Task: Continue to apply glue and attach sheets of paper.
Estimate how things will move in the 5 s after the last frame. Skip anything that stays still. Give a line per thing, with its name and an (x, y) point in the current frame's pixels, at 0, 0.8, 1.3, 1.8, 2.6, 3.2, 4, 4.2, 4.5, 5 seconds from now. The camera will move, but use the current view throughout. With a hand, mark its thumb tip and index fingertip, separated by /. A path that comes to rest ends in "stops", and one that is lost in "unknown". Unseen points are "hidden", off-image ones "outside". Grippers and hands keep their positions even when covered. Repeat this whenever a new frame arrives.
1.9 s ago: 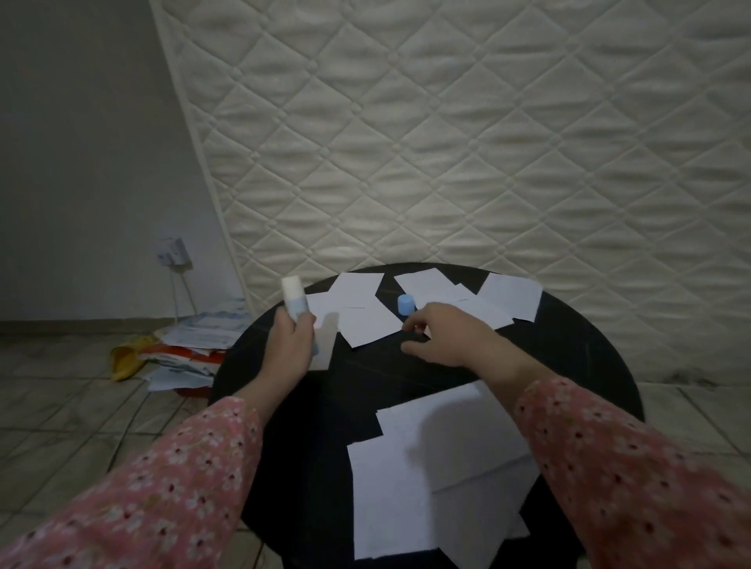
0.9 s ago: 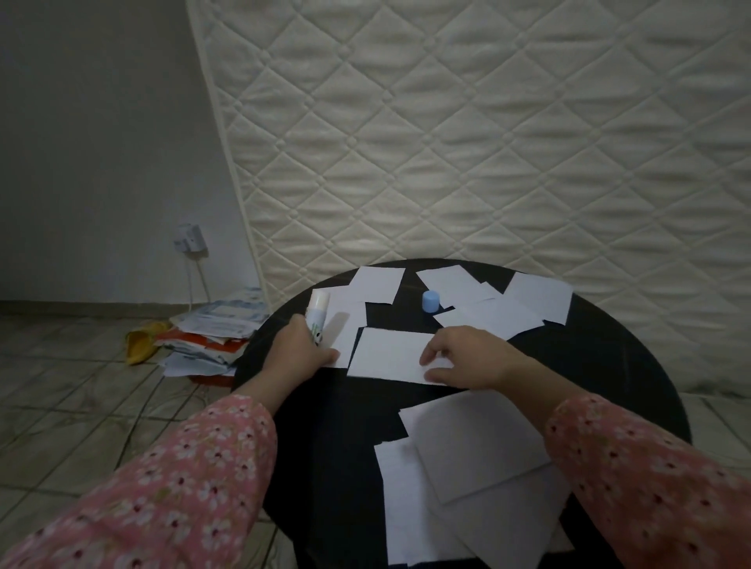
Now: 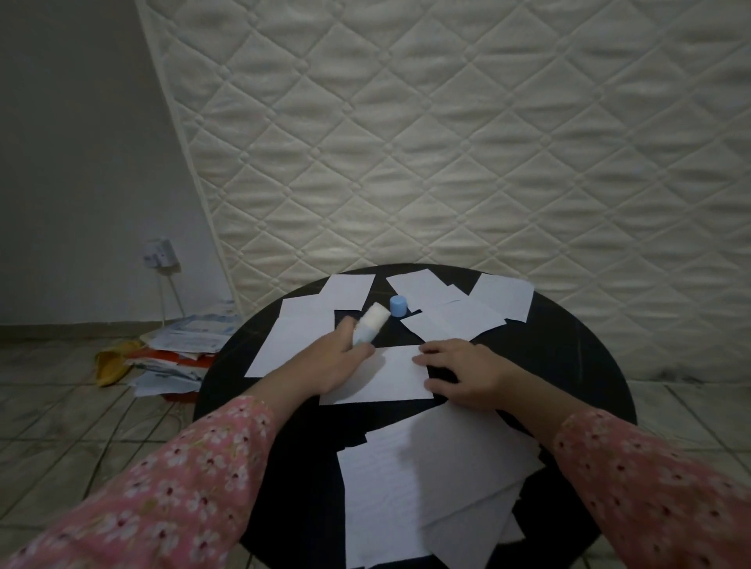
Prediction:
glue stick: (368, 327) (396, 343) (412, 349) (397, 351) (319, 346) (343, 297) (400, 319) (390, 321) (365, 326) (334, 332)
white paper sheet: (380, 375) (381, 386) (391, 389) (388, 387) (372, 372) (373, 373) (389, 383) (382, 380) (374, 381) (375, 382)
left hand: (374, 344)/(361, 339) (410, 333)/(404, 331) (428, 351)/(419, 344) (413, 352)/(405, 348) (335, 343)/(331, 332) (362, 298)/(331, 279) (412, 335)/(406, 297) (402, 337)/(393, 294) (377, 341)/(367, 298) (346, 346)/(334, 303)

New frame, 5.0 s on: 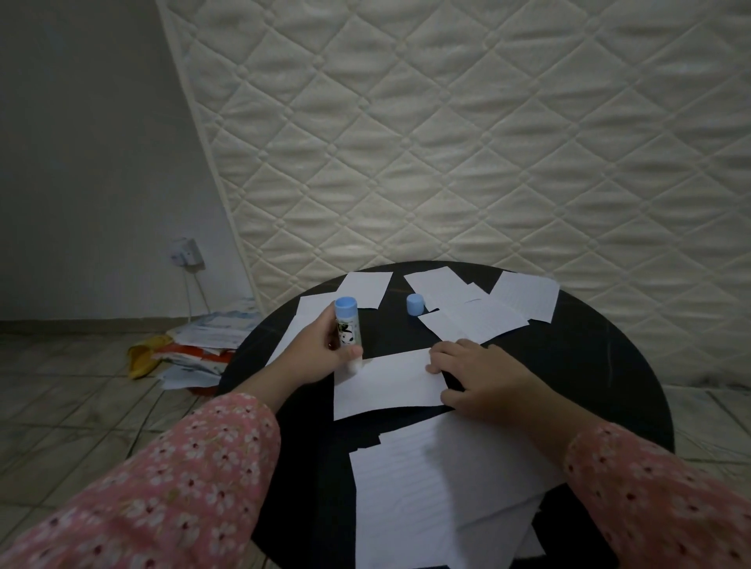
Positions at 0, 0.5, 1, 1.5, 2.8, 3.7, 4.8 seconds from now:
glue stick: (349, 331) (309, 308) (333, 313) (341, 317) (401, 349) (311, 317) (395, 312)
white paper sheet: (390, 382) (391, 381) (391, 380) (393, 372) (416, 379) (395, 368) (395, 396)
left hand: (361, 345)/(349, 301) (323, 308)/(307, 293) (350, 315)/(332, 292) (360, 320)/(342, 291) (417, 372)/(415, 329) (327, 317)/(312, 302) (410, 324)/(400, 296)
right hand: (438, 387)/(422, 363) (439, 394)/(426, 368) (434, 376)/(417, 344) (432, 373)/(420, 354) (434, 388)/(423, 349) (429, 392)/(420, 356) (412, 382)/(409, 346)

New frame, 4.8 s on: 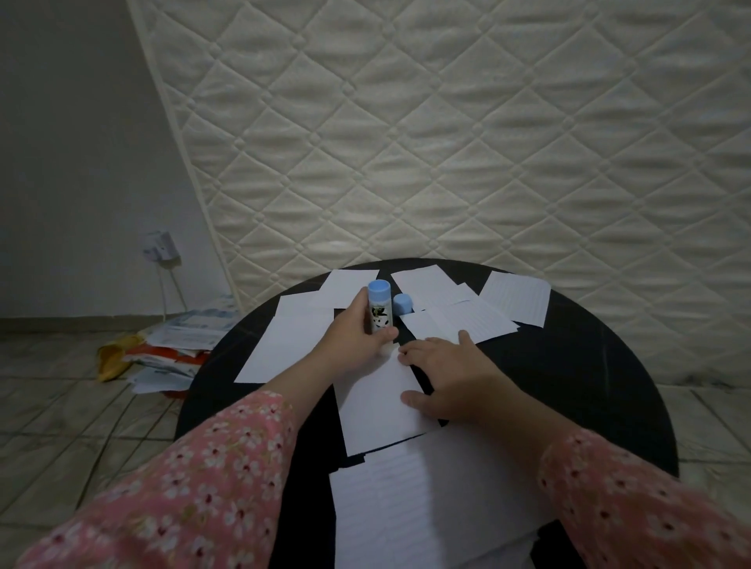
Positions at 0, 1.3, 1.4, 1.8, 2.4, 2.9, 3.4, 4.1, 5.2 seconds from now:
glue stick: (381, 314) (299, 300) (291, 296) (311, 307) (334, 310) (341, 309) stops
white paper sheet: (380, 405) (379, 389) (377, 399) (379, 398) (389, 384) (396, 386) (407, 385) (399, 382) (380, 423)
lined white paper sheet: (460, 292) (460, 292) (460, 292) (460, 292) (460, 292) (460, 292) (460, 292) (467, 309) (388, 379)
left hand: (396, 327)/(386, 297) (313, 300)/(278, 263) (299, 291)/(299, 273) (332, 324)/(322, 296) (346, 306)/(333, 313) (339, 305)/(322, 303) (385, 383)/(384, 356) (386, 385)/(373, 356) (351, 381)/(338, 386)
right hand: (399, 390)/(396, 351) (403, 390)/(395, 349) (404, 391)/(396, 350) (408, 391)/(399, 351) (402, 379)/(396, 359) (437, 340)/(430, 320) (455, 337)/(471, 319) (486, 317)/(481, 306) (423, 384)/(432, 354)

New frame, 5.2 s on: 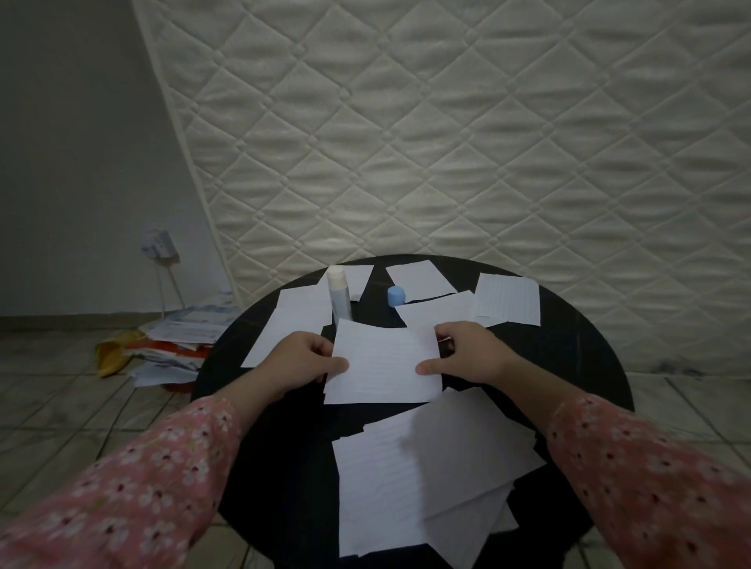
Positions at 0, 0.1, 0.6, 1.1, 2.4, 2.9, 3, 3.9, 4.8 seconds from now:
lined white paper sheet: (384, 360) (380, 363) (365, 371) (370, 375) (364, 380) (367, 381) (365, 380) (365, 379) (368, 373)
left hand: (350, 363)/(338, 367) (345, 370)/(334, 369) (329, 360)/(310, 374) (336, 371)/(316, 356) (365, 388)/(354, 354) (341, 407)/(342, 361) (339, 403)/(339, 364) (336, 399)/(338, 362) (351, 309)/(333, 293)
right hand: (415, 365)/(424, 339) (409, 368)/(416, 333) (397, 368)/(403, 321) (401, 368)/(401, 327) (373, 383)/(377, 344) (414, 374)/(395, 347) (411, 374)/(394, 347) (391, 373)/(389, 337) (402, 375)/(388, 340)

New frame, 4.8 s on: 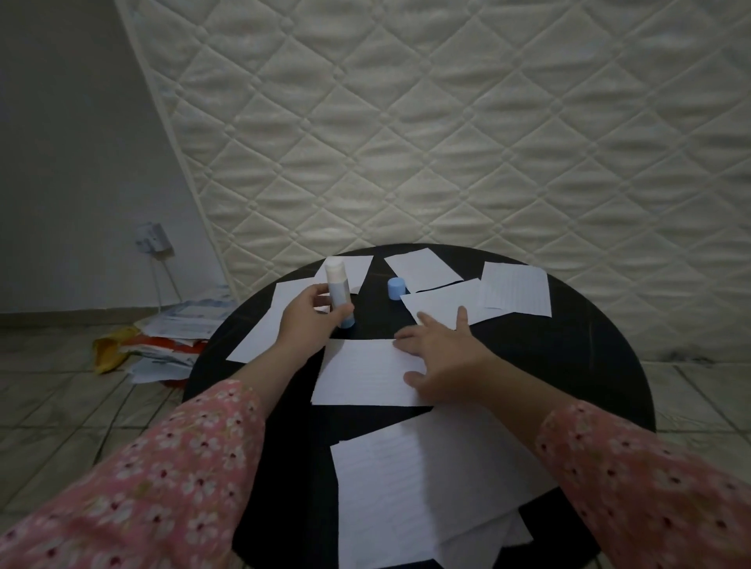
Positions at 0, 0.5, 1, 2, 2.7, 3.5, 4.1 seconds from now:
glue stick: (340, 294) (349, 296) (348, 296) (348, 296) (353, 295) (360, 286) (362, 290)
lined white paper sheet: (368, 372) (365, 380) (367, 376) (364, 381) (367, 372) (398, 343) (414, 438)
white paper sheet: (259, 334) (259, 334) (259, 334) (259, 334) (259, 334) (259, 334) (279, 351)
left hand: (350, 303)/(330, 286) (355, 309)/(339, 299) (352, 389)/(343, 355) (346, 353)/(335, 329) (362, 302)/(346, 288) (370, 301)/(355, 286) (312, 325)/(303, 313)
right hand: (405, 372)/(389, 336) (405, 370)/(383, 343) (391, 380)/(391, 336) (395, 378)/(400, 333) (397, 372)/(405, 344) (429, 298)/(427, 300) (424, 369)/(431, 355)

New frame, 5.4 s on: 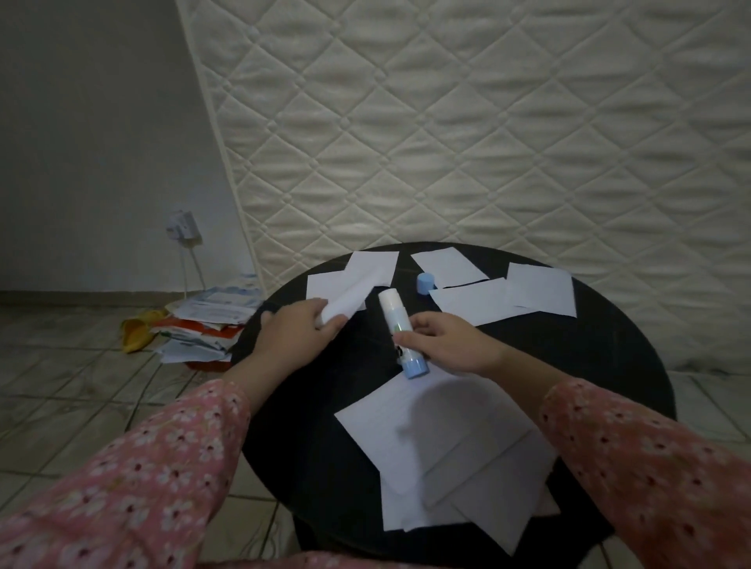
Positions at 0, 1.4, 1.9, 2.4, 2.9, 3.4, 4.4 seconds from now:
glue stick: (402, 333) (375, 298) (413, 320) (421, 321) (390, 320) (344, 321) (379, 271)
white paper sheet: (344, 303) (384, 345) (343, 330) (345, 329) (405, 341) (385, 339) (383, 341)
left hand: (341, 310)/(330, 307) (364, 271)/(367, 277) (431, 313)/(418, 296) (437, 318)/(428, 291) (408, 318)/(397, 288) (363, 319)/(351, 284) (391, 273)/(355, 252)
right hand: (392, 335)/(394, 331) (428, 347)/(420, 338) (429, 349)/(421, 335) (430, 352)/(421, 331) (431, 352)/(420, 334) (429, 353)/(419, 335) (427, 354)/(420, 340)

